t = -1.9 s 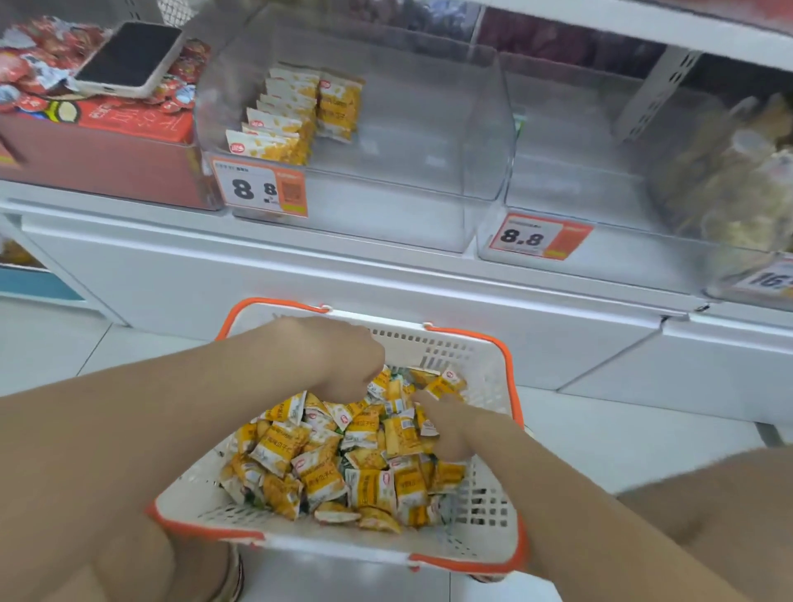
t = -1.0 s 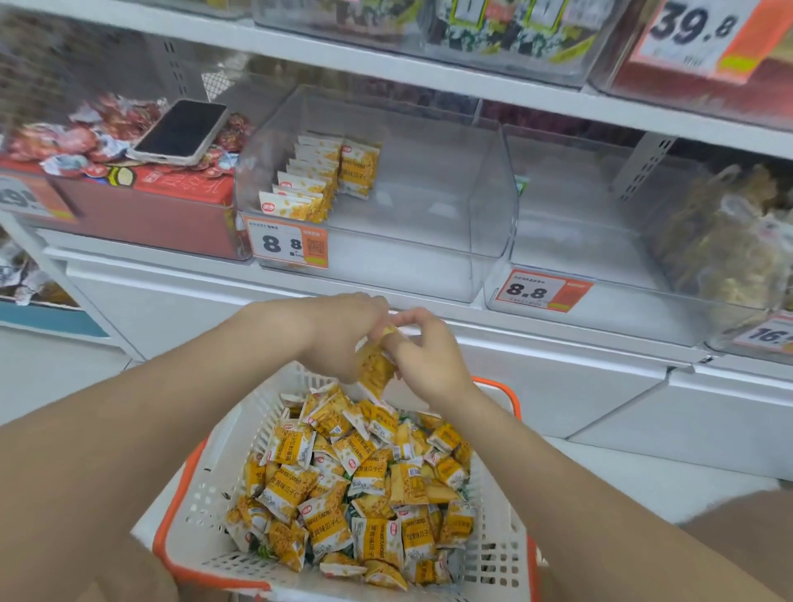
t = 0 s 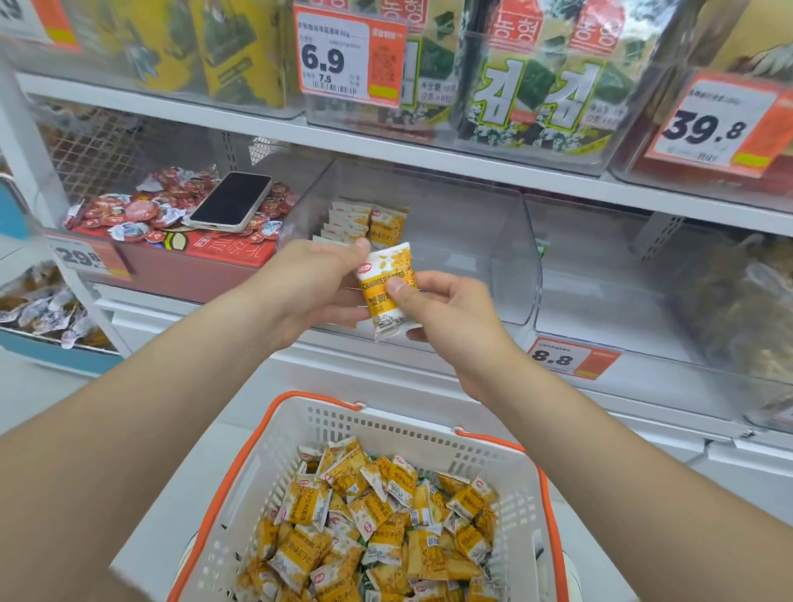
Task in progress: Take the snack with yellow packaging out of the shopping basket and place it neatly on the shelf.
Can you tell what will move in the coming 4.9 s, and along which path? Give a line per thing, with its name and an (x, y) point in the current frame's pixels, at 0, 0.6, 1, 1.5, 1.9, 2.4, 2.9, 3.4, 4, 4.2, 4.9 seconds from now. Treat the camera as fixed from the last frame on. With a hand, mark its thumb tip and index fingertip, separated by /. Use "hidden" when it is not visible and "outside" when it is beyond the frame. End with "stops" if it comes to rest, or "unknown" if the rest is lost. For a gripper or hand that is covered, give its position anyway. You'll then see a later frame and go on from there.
yellow and white snack packet: (389, 290) (390, 240) (386, 228) (385, 230) (386, 238) stops
yellow and white snack packet: hidden hidden hidden hidden hidden hidden hidden (375, 449) (412, 311) (404, 303) (406, 258)
left hand: (368, 245)/(382, 269) (371, 311)/(341, 302) (360, 311)/(342, 297) (358, 309)/(349, 288) (370, 333)/(355, 329) (321, 506)/(318, 512) (322, 534)/(325, 493) (387, 471)/(375, 448) (389, 297)/(405, 315) (379, 288)/(395, 309) (364, 276)/(338, 297)
right hand: (394, 283)/(394, 285) (388, 241)/(401, 240) (379, 233)/(404, 221) (379, 253)/(389, 257) (402, 321)/(396, 324) (441, 496)/(447, 506) (430, 503)/(430, 515) (433, 460)/(435, 460) (434, 301)/(436, 299) (432, 293)/(419, 311) (401, 264)/(420, 261)

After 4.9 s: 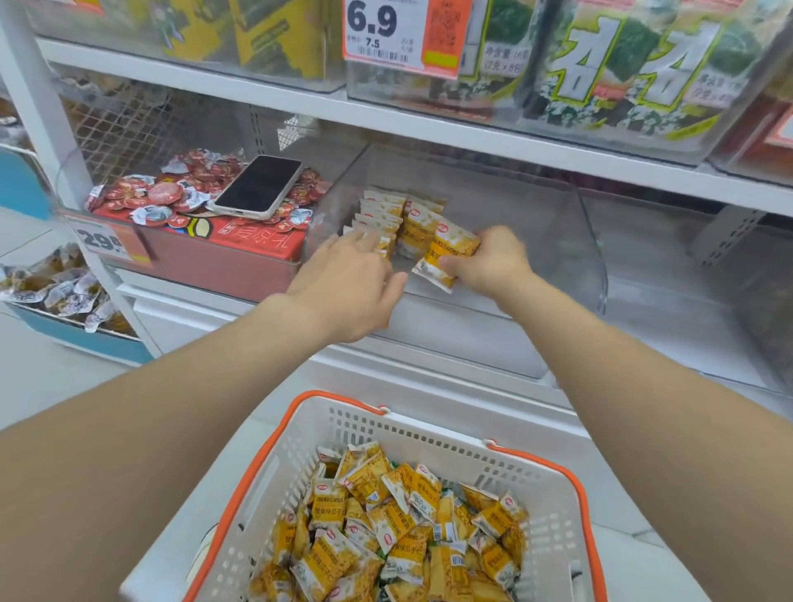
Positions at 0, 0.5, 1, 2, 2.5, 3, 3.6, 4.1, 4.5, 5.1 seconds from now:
yellow and white snack packet: (445, 254) (416, 233) (415, 229) (416, 236) (416, 236) (416, 236) (416, 236) (416, 236) (416, 236) hidden
yellow and white snack packet: hidden hidden hidden hidden hidden (386, 508) (490, 354) (457, 283) (455, 253) (415, 252)
left hand: (401, 273)/(370, 295) (398, 273)/(382, 290) (398, 274)/(377, 286) (362, 545)/(358, 556) unknown
right hand: (439, 261)/(459, 258) (418, 240)/(433, 225) (417, 253)/(419, 260) (464, 551)/(468, 560) unknown

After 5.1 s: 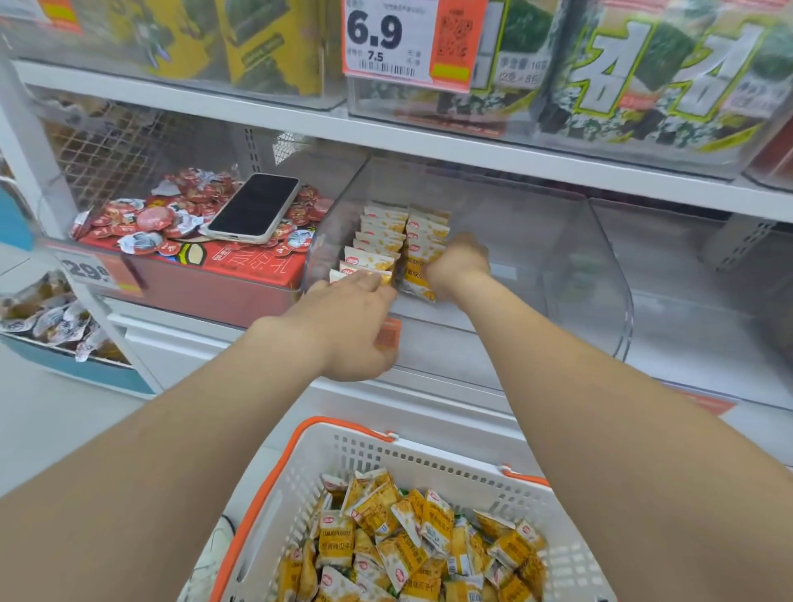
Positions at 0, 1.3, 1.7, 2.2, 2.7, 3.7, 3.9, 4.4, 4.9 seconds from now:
yellow and white snack packet: hidden hidden hidden hidden (428, 560) (454, 374) (478, 295) (416, 285) (409, 267)
left hand: (393, 347)/(386, 303) (448, 409)/(457, 386) (400, 596)/(394, 582) outside (386, 577)/(393, 578) (426, 286)/(419, 317) (356, 288)/(379, 272) (353, 331)/(378, 302) (362, 332)/(378, 301)
right hand: (432, 270)/(442, 258) (476, 464)/(471, 444) outside (488, 597)/outside (500, 578)/(472, 575) (456, 369)/(449, 368) (479, 300)/(478, 289) (407, 292)/(433, 275) (424, 265)/(430, 249)

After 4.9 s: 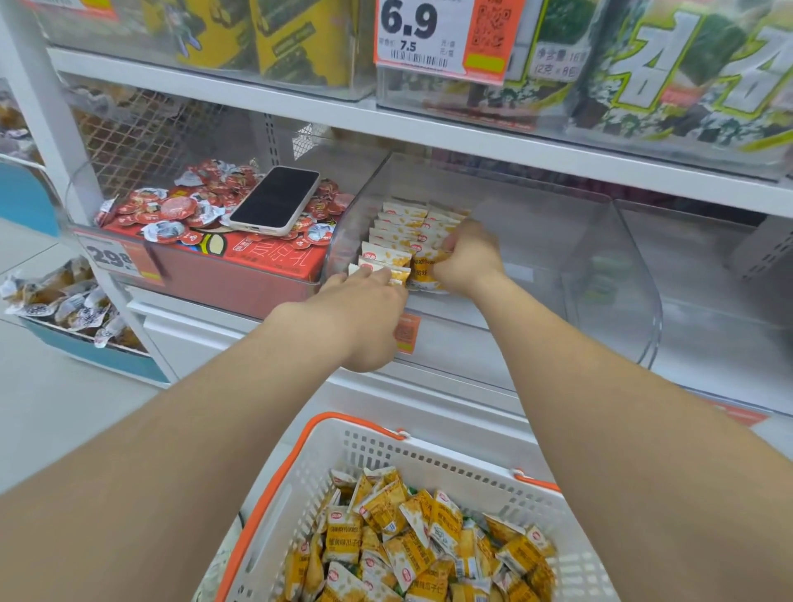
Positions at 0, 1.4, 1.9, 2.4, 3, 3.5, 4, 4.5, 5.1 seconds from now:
yellow and white snack packet: (428, 264) (434, 281) (434, 281) (434, 281) (434, 281) (434, 281) (434, 281) hidden hidden
yellow and white snack packet: hidden hidden hidden outside (505, 487) (486, 402) (487, 261) (433, 280) (427, 268)
left hand: (380, 328)/(395, 297) outside unknown
right hand: (442, 263)/(449, 247) outside unknown

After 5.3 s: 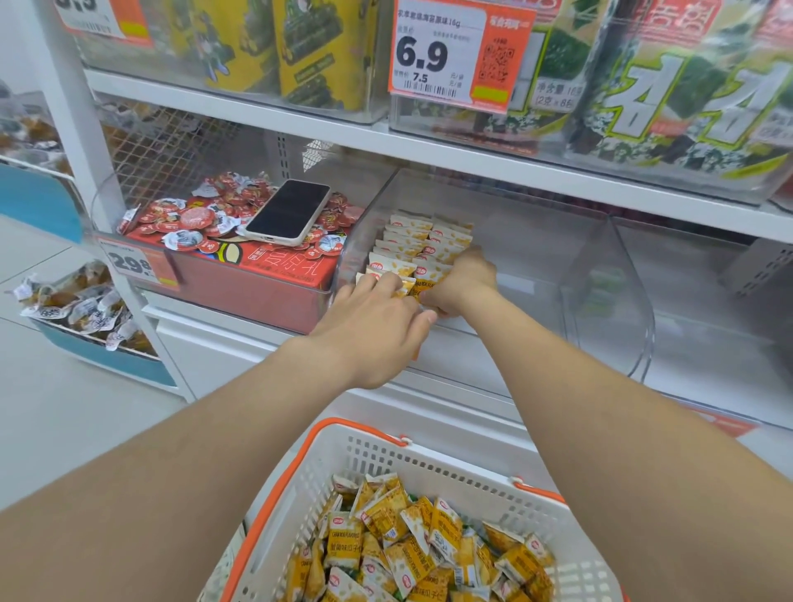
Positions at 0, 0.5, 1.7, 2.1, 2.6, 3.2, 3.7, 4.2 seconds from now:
yellow and white snack packet: hidden hidden (456, 525) (463, 530) (494, 449) (497, 344) (488, 293) (434, 313)
left hand: (429, 312)/(412, 319) (421, 319)/(412, 301) (423, 555)/(444, 545) (449, 512)/(452, 521) (463, 415)/(461, 434) (461, 372)/(490, 341) (400, 305)/(413, 296) (385, 333)/(410, 318)
right hand: (421, 290)/(460, 263) (480, 288)/(473, 283) (510, 503)/(497, 486) (524, 497)/(506, 480) (504, 519)/(498, 432) (514, 330)/(512, 304) (492, 299)/(492, 282) (442, 316)/(453, 310)

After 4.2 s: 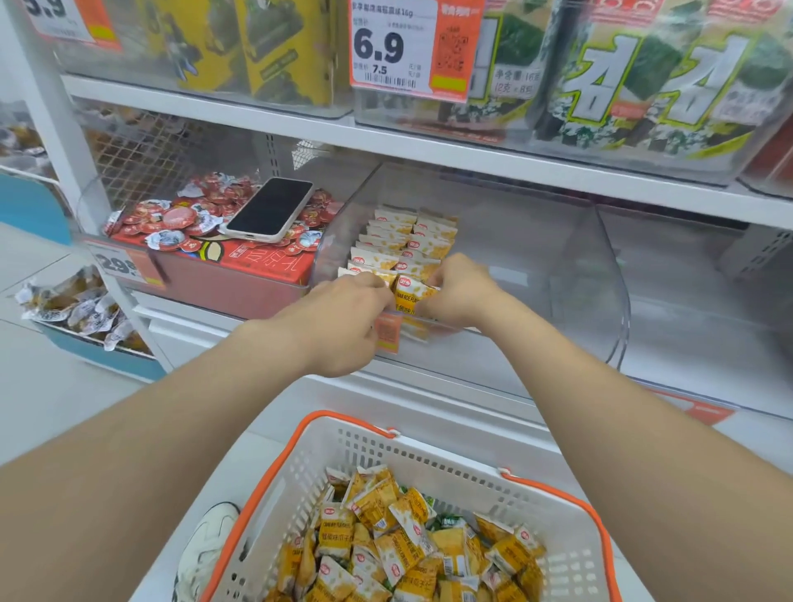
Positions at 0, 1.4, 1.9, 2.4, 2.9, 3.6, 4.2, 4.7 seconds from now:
yellow and white snack packet: hidden hidden (425, 513) (453, 517) (519, 437) (474, 313) (421, 305) (407, 304)
left hand: (363, 326)/(389, 311) (405, 509)/(399, 524) (376, 549)/(423, 519) (456, 524)/(452, 496) (499, 412)/(508, 376) (426, 263)/(434, 287) (367, 338)/(386, 318) (370, 342)/(385, 312)
right hand: (424, 309)/(433, 302) (497, 546)/(492, 556) (497, 528)/(491, 530) (505, 491)/(505, 495) (492, 434)/(497, 407) (474, 313)/(472, 310) (424, 320)/(432, 309) (421, 307)/(449, 272)

